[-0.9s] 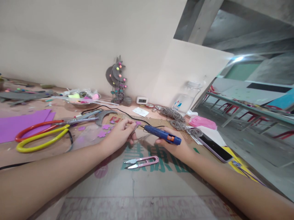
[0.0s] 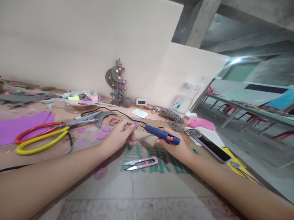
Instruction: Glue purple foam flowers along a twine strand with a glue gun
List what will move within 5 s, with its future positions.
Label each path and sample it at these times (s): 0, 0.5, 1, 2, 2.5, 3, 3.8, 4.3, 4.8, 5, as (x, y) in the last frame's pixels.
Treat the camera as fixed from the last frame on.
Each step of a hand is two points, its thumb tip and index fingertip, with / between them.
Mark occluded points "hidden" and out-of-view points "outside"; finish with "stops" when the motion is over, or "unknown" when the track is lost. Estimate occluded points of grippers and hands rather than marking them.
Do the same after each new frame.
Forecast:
blue hot glue gun: (162, 134) (162, 134) (163, 135) (162, 135) (161, 134) (166, 115) (152, 109) stops
small purple foam flower: (137, 124) (137, 124) (137, 124) (138, 127) (136, 124) (139, 126) (139, 126) (139, 125) (140, 130) (140, 131)
short twine strand: (141, 138) (142, 137) (142, 138) (142, 138) (142, 137) (146, 135) (145, 137) (138, 136) (146, 133) (145, 134)
left hand: (137, 124)/(135, 128) (138, 124)/(135, 129) (139, 124)/(135, 129) (139, 126)/(136, 130) (137, 125)/(134, 128) (139, 126)/(136, 130) (139, 125)/(136, 131) (138, 126)/(137, 130) (139, 130)/(137, 134) (140, 130)/(137, 134)
right hand: (156, 139)/(156, 135) (156, 138)/(158, 137) (156, 139)/(157, 135) (156, 139)/(158, 137) (155, 138)/(156, 136) (161, 117)/(159, 117) (157, 107)/(160, 105) (138, 138)/(144, 132) (149, 128)/(150, 126) (149, 130)/(150, 130)

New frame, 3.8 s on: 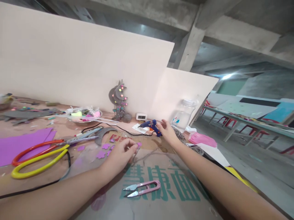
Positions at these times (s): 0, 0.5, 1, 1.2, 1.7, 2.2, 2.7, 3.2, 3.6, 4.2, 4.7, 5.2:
small purple foam flower: (139, 144) (140, 143) (141, 149) (141, 149) (141, 149) (139, 148) (139, 147) (141, 148) (141, 149) (143, 153) (142, 155) (143, 153)
short twine strand: (145, 156) (139, 156) (146, 152) (145, 153) (145, 152) (145, 157) (144, 157) (143, 158) (143, 158) (142, 161) (139, 159) (141, 157)
left hand: (139, 144)/(136, 149) (138, 145)/(137, 149) (140, 148)/(137, 153) (140, 149)/(138, 153) (140, 148)/(137, 154) (139, 146)/(136, 152) (138, 146)/(136, 152) (139, 147)/(138, 152) (142, 152)/(139, 156) (141, 155)/(143, 145) (136, 149)/(138, 146) (140, 147)/(137, 155)
right hand: (157, 123)/(159, 120) (139, 158)/(144, 151) (150, 147)/(150, 144) (150, 148)/(150, 148) (149, 149)/(149, 149) (149, 150)/(151, 151) (146, 152)/(146, 156) (143, 156)/(139, 156) (144, 153)/(143, 155) (146, 152)/(146, 156) (146, 153)/(145, 158) (148, 151)/(147, 155)

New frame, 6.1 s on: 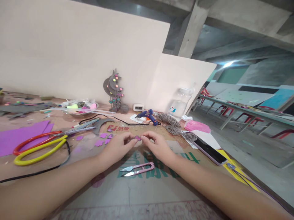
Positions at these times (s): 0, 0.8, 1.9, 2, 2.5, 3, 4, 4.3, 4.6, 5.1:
short twine strand: (138, 144) (138, 145) (141, 145) (140, 145) (138, 144) (138, 145) (139, 149) (141, 145) (144, 143) (140, 145)
right hand: (142, 136)/(141, 140) (141, 138)/(140, 140) (143, 134)/(140, 138) (141, 136)/(140, 139) (141, 137)/(140, 141) (140, 138)/(141, 142) (140, 139)/(141, 144) (144, 132)/(143, 134) (152, 125)/(154, 134) (145, 130)/(145, 137)

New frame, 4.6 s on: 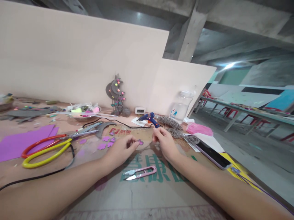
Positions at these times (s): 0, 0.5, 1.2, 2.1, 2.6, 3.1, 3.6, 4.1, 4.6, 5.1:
short twine strand: (146, 147) (142, 148) (139, 150) (138, 152) (138, 154) (138, 153) (138, 153) (138, 155) (138, 152) (138, 152)
left hand: (140, 142)/(138, 146) (139, 142)/(138, 146) (139, 141)/(137, 145) (138, 139)/(138, 143) (138, 141)/(139, 143) (137, 138)/(139, 140) (137, 142)/(140, 142) (137, 142)/(138, 145) stops
right hand: (154, 128)/(156, 137) (147, 133)/(147, 141) (143, 140)/(144, 145) (143, 141)/(145, 147) (142, 142)/(143, 147) (142, 141)/(143, 146) (142, 141)/(142, 146) (141, 143)/(142, 147) (142, 141)/(143, 146) (143, 140)/(143, 145)

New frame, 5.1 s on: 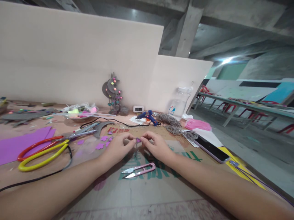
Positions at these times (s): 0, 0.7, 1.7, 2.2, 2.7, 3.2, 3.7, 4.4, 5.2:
small purple foam flower: (138, 140) (138, 141) (137, 138) (137, 139) (134, 136) (138, 143) (138, 139) (135, 135) (136, 136)
short twine strand: (137, 150) (137, 150) (136, 147) (137, 147) (141, 146) (140, 149) (139, 147) (140, 148) (144, 146)
right hand: (141, 138)/(142, 143) (141, 138)/(142, 143) (141, 137)/(141, 143) (135, 152)/(135, 153) (145, 137)/(146, 143) (141, 138)/(138, 137) (141, 137)/(141, 142) (143, 136)/(144, 143) (158, 121)/(159, 117)

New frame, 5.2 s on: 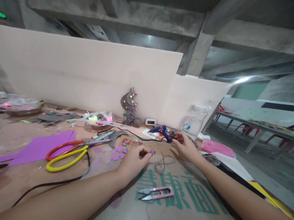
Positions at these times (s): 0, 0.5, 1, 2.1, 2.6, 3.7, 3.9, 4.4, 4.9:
blue hot glue gun: (162, 131) (161, 131) (176, 128) (176, 162) (175, 162) (175, 163) (175, 162) (175, 162) hidden
right hand: (172, 139)/(174, 134) (160, 135)/(162, 133) (170, 133)/(169, 133) (168, 166)/(169, 164) (167, 166)/(166, 162) (167, 166)/(169, 165) stops

